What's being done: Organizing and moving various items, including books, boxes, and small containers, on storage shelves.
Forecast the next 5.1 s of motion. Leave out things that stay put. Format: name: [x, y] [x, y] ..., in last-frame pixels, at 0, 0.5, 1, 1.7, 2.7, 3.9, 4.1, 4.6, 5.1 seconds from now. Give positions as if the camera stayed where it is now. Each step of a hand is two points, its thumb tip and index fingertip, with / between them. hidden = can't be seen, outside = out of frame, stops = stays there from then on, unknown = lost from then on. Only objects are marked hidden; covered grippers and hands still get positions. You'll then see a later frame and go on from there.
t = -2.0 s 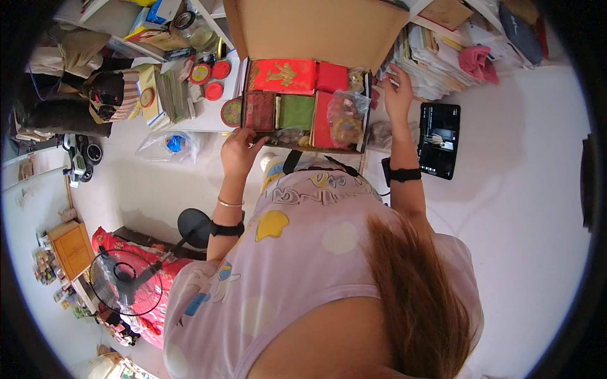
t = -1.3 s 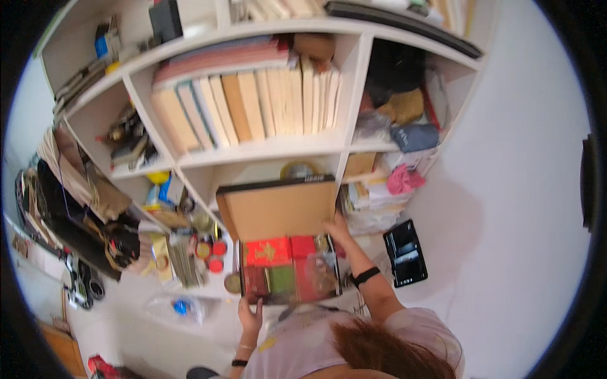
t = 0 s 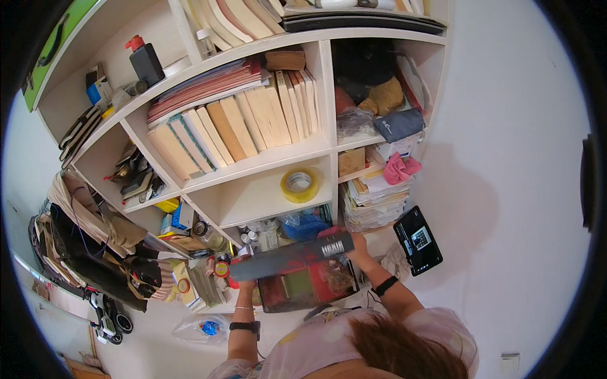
black patterned shoebox: [300, 270] [304, 274] [305, 275] [306, 274] [308, 274] [304, 275] [283, 274] [319, 255] [317, 267]
left hand: [254, 264]/[249, 252] [254, 285]/[251, 274] [263, 298]/[258, 291] [265, 308]/[261, 312] [265, 307]/[271, 314] [248, 265]/[261, 271] [231, 235]/[241, 236] [261, 244]/[259, 242] [258, 271]/[260, 262]
right hand: [337, 241]/[340, 232] [353, 264]/[349, 250] [354, 273]/[351, 267] [356, 280]/[365, 293] [360, 278]/[362, 290] [371, 223]/[365, 232] [369, 200]/[368, 210] [356, 219]/[360, 211] [368, 235]/[365, 228]

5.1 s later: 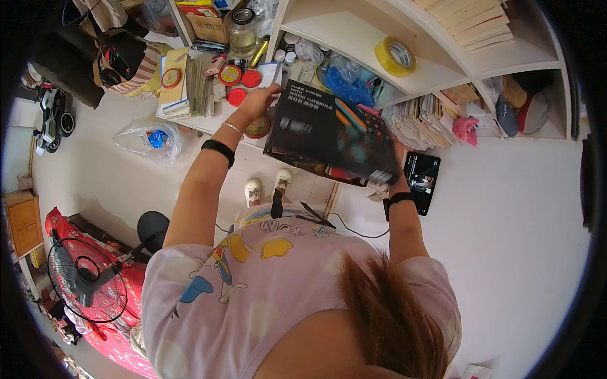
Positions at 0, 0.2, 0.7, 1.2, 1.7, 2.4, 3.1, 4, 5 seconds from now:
black patterned shoebox: [332, 135] [329, 136] [325, 136] [325, 134] [326, 136] [327, 153] [323, 150] [239, 100] [317, 172]
left hand: [274, 99]/[282, 92] [270, 106]/[276, 95] [282, 141]/[268, 141] [276, 152]/[266, 154] [274, 154]/[272, 149] [274, 172]/[273, 161] [270, 157]/[274, 156] [148, 99]/[184, 71] [264, 158]/[272, 159]
right hand: [389, 143]/[390, 135] [392, 146]/[392, 138] [373, 170]/[372, 175] [365, 174]/[362, 181] [367, 173]/[361, 171] [372, 186]/[358, 182] [366, 192]/[355, 188] [351, 212]/[345, 178] [352, 222]/[344, 213]

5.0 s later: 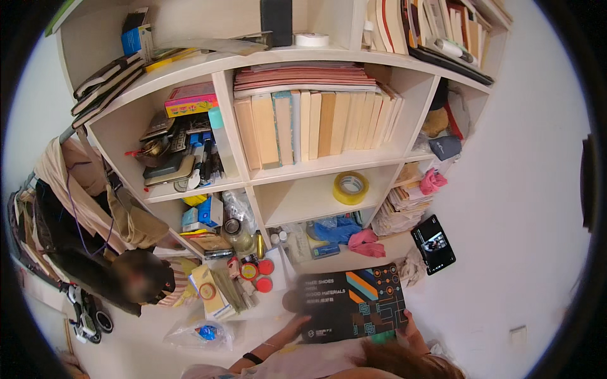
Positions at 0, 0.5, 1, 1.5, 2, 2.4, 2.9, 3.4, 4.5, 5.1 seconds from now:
black patterned shoebox: [352, 303] [348, 281] [357, 282] [357, 282] [357, 282] [357, 282] [357, 282] [357, 282] [357, 282] [353, 274]
black bottle with red cap: [276, 21] [276, 21] [276, 21] [276, 21] [276, 21] [271, 18] [444, 173] [429, 252] [388, 243] [391, 242]
bunch of rulers: [218, 45] [218, 45] [218, 45] [218, 45] [220, 57] [211, 59] [380, 354] [350, 308] [316, 247] [307, 250]
white tape roll: [311, 40] [311, 40] [311, 40] [311, 40] hidden hidden hidden hidden [396, 248] hidden
left hand: [309, 316]/[316, 313] [301, 299]/[305, 297] [285, 278]/[279, 276] [235, 61]/[224, 16] [234, 63]/[232, 47] [213, 66]/[228, 47] [385, 295]/[428, 270] [390, 329]/[395, 325] [336, 240]/[328, 232] [311, 309]/[313, 312]
right hand: [404, 310]/[395, 309] [386, 280]/[377, 282] [394, 262]/[398, 257] [336, 118]/[342, 79] [302, 22]/[302, 23] [260, 31]/[269, 32] [432, 169]/[433, 142] [418, 258]/[426, 249] [390, 255]/[395, 248] [389, 280]/[384, 289]

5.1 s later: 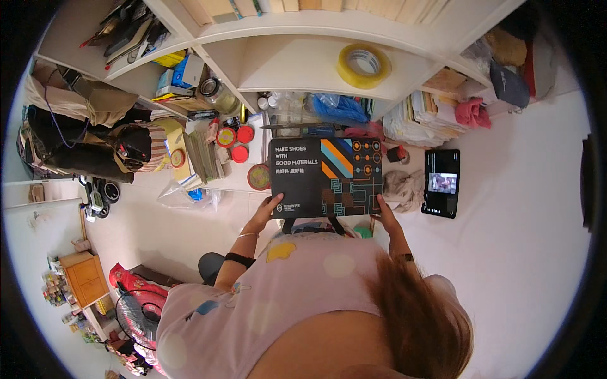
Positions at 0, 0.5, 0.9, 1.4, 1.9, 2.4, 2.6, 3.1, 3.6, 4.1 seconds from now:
black patterned shoebox: [326, 177] [315, 179] [278, 208] [95, 329] hidden hidden hidden hidden hidden hidden
left hand: [280, 194]/[285, 196] [284, 203]/[287, 193] [278, 198]/[282, 184] [203, 214]/[220, 172] unknown

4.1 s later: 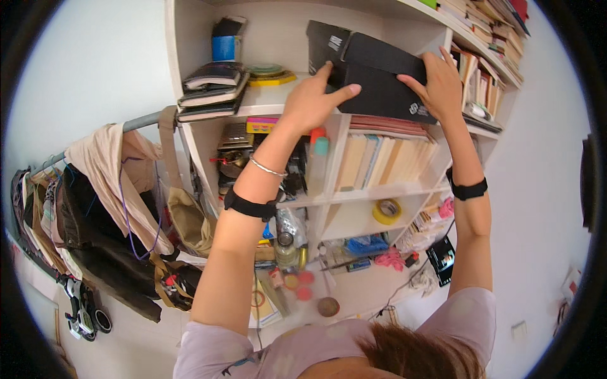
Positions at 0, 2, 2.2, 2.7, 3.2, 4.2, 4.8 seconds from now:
stack of notebooks: [212, 90] [156, 219] [280, 303] [298, 322] [253, 362] [254, 354] [277, 321]
small beige packet: hidden hidden hidden hidden hidden [336, 278] [357, 288]
left hand: [356, 90]/[325, 65] [163, 224]/[139, 191] [259, 320]/[266, 302] [280, 323]/[275, 312] [244, 351]/[247, 344] [250, 343]/[256, 333] [252, 327]/[264, 320]
right hand: [397, 77]/[424, 64] [273, 313]/[269, 302] [304, 312]/[281, 298] [305, 321]/[298, 314] [302, 327]/[305, 320] [340, 269]/[339, 271] [360, 286]/[359, 288]

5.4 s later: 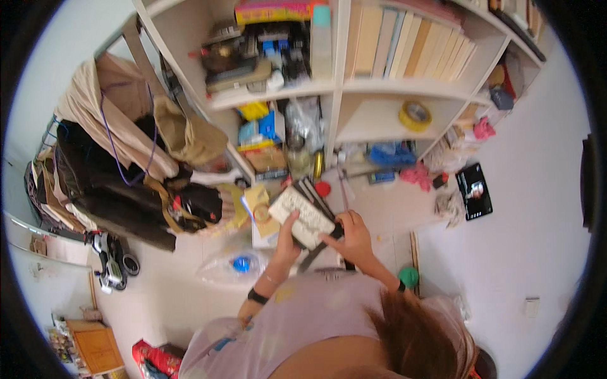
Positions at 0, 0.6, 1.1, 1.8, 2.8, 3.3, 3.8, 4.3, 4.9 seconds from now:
stack of notebooks: [305, 214] [319, 192] [482, 46] hidden hidden hidden hidden hidden hidden
left hand: [297, 212]/[301, 202] [312, 189]/[319, 184] [498, 73]/[460, 29] unknown
right hand: [324, 234]/[338, 218] [331, 232]/[312, 223] [488, 121]/[519, 118] unknown

